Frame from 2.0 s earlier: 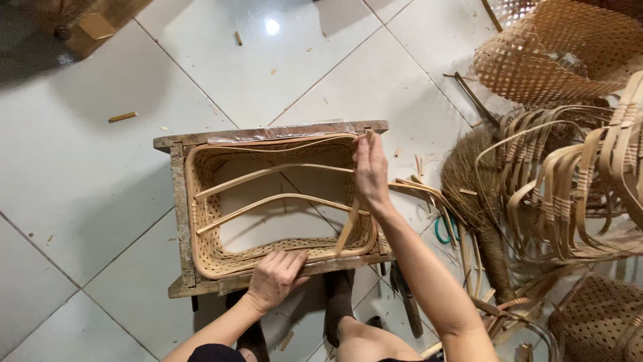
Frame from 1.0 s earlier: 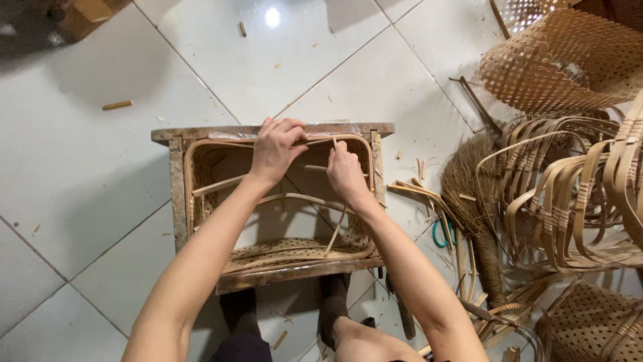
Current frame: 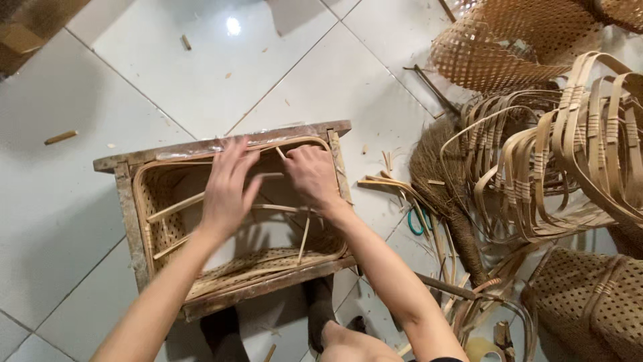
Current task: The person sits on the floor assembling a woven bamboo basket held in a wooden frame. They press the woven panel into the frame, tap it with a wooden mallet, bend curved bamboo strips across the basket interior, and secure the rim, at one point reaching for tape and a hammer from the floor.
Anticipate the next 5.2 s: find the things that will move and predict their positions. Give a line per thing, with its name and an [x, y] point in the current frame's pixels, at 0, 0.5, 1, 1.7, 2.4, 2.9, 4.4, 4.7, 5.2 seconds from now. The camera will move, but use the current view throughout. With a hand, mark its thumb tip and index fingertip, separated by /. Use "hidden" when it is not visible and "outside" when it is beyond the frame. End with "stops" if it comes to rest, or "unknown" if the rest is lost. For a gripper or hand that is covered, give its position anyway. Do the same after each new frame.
curved bamboo strip: hidden [399, 185] [284, 222] [281, 216] [279, 214] [268, 213] [242, 233] stops
curved bamboo strip: hidden hidden [400, 186] [400, 186] [400, 186] [400, 186] [268, 221] [279, 216] [274, 211]
left hand: [258, 182]/[255, 164] [271, 297]/[264, 267] [282, 291]/[270, 269] [263, 159]/[258, 142] [259, 145]/[255, 142] [229, 158]/[226, 149] [271, 292]/[260, 273] [276, 265]/[260, 240] [242, 152]/[240, 148]
right hand: [292, 157]/[299, 153] [373, 170]/[370, 166] [315, 136]/[312, 133] [283, 154]/[288, 151] [274, 161]/[282, 158] [244, 149]/[232, 121] [270, 143]/[266, 150] [273, 152]/[275, 156] [257, 158]/[265, 157]

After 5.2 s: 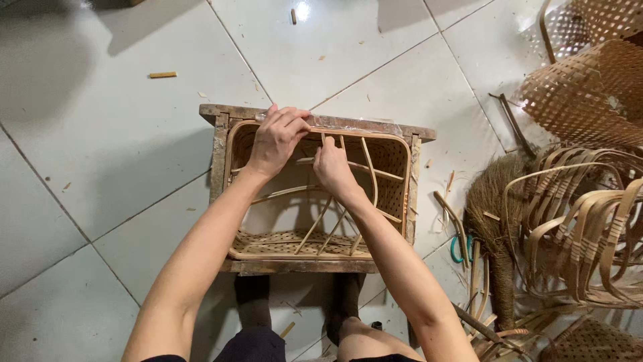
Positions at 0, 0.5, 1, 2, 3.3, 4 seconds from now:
curved bamboo strip: [455, 221] [455, 221] [455, 208] [313, 195] [301, 188] [301, 188]
hammer with wooden handle: [474, 323] [474, 323] [474, 323] hidden [436, 310] [471, 233]
left hand: [304, 133]/[304, 128] [297, 134]/[299, 129] [280, 134]/[284, 127] [300, 131]/[294, 127] [252, 143]/[277, 123] [264, 129]/[278, 123]
right hand: [315, 142]/[322, 143] [305, 151]/[311, 142] [438, 188]/[448, 181] [316, 134]/[311, 137] [400, 288]/[409, 282] [462, 237]/[475, 229]

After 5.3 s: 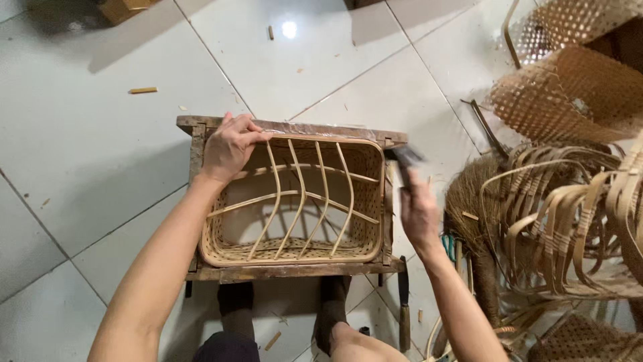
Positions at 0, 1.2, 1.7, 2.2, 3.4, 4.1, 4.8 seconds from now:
hammer with wooden handle: [412, 186] [359, 284] [331, 272] [280, 254] [278, 207] [277, 142] [274, 140]
left hand: [258, 136]/[269, 138] [217, 241]/[200, 216] [229, 238]/[211, 213] [192, 221]/[219, 211] [221, 230]/[216, 213] [230, 235]/[216, 214] [232, 233]/[215, 213]
right hand: [410, 188]/[420, 165] [356, 290]/[347, 262] [324, 280]/[305, 254] [278, 254]/[250, 233] [270, 212]/[253, 194] [275, 144]/[263, 120] [274, 146]/[257, 125]

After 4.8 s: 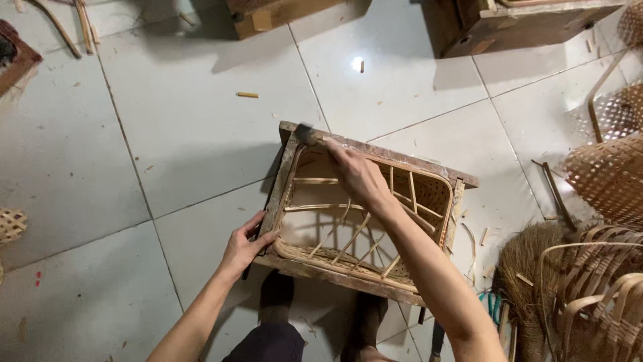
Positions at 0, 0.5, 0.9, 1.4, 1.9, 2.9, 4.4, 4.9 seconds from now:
wooden frame with woven basket: [366, 214] [366, 214] [366, 214] [349, 213] [320, 182] [154, 109] [150, 106] [193, 104]
hammer with wooden handle: [337, 159] [352, 156] [409, 182] [493, 254] [463, 277] [435, 217] [461, 130] [416, 238]
wooden frame with woven basket: [527, 22] [527, 22] [527, 22] [527, 22] [527, 22] [527, 22] [522, 2] [493, 118]
left hand: [276, 234]/[264, 212] [277, 232]/[265, 211] [271, 232]/[261, 210] [408, 319]/[432, 291] [406, 284]/[397, 252] [210, 176]/[207, 168] [209, 171]/[205, 166] [362, 222]/[386, 195]
right hand: [335, 164]/[325, 142] [350, 160]/[346, 137] [408, 186]/[401, 159] [484, 263]/[498, 247] [439, 268]/[446, 262] [429, 254]/[427, 243] [440, 157]/[436, 168] [412, 254]/[415, 251]

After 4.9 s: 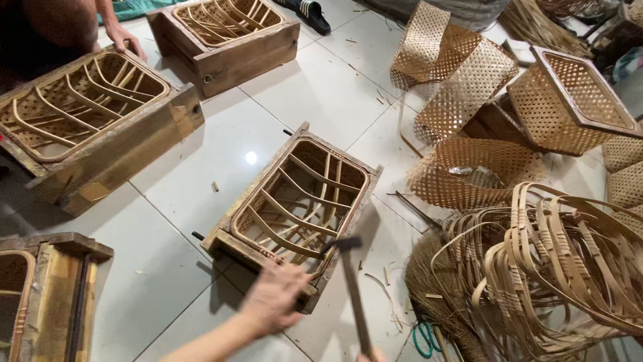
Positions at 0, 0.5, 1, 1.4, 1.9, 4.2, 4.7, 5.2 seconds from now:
hammer with wooden handle: [356, 297] [391, 199] [335, 345] [398, 356] hidden hidden hidden hidden
wooden frame with woven basket: [296, 211] [298, 205] [262, 259] [261, 271] [273, 315] [296, 296] [298, 351] [301, 343]
bunch of bamboo strips: [301, 206] [301, 206] [301, 206] [301, 206] [301, 206] [301, 206] [312, 290] [310, 292]
left hand: [293, 315]/[301, 278] [289, 275]/[306, 245] [295, 274]/[292, 263] [313, 291]/[307, 254] [291, 313]/[305, 289] [285, 312]/[273, 285] [257, 325]/[231, 307] [267, 331]/[241, 309]
right hand: [360, 314]/[362, 310] [390, 225]/[392, 234] [409, 335]/[405, 350] outside outside [301, 258]/[301, 256] [265, 283]/[266, 278] [257, 311]/[278, 295]

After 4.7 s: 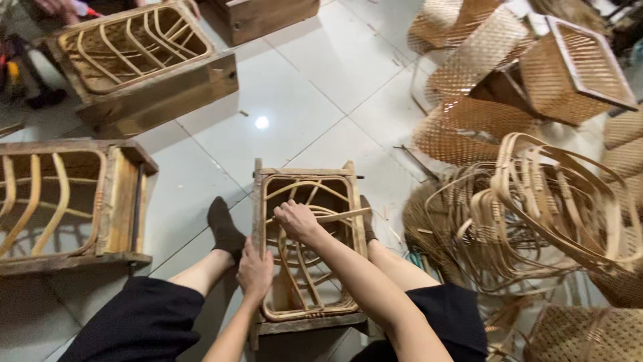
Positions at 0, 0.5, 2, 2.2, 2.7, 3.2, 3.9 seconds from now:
bunch of bamboo strips: [320, 221] [320, 225] [333, 241] [350, 237] [308, 259] [307, 242] [219, 231]
left hand: [270, 249]/[249, 233] [277, 256]/[256, 236] [279, 266]/[258, 247] [279, 267]/[257, 247] [270, 259]/[249, 249] [275, 248]/[267, 227] [225, 215]/[224, 209]
right hand: [278, 217]/[279, 213] [269, 240]/[288, 230] [324, 194]/[323, 202] [331, 183]/[328, 188] [293, 201]/[301, 205] [269, 195]/[269, 201] [258, 263]/[248, 215]

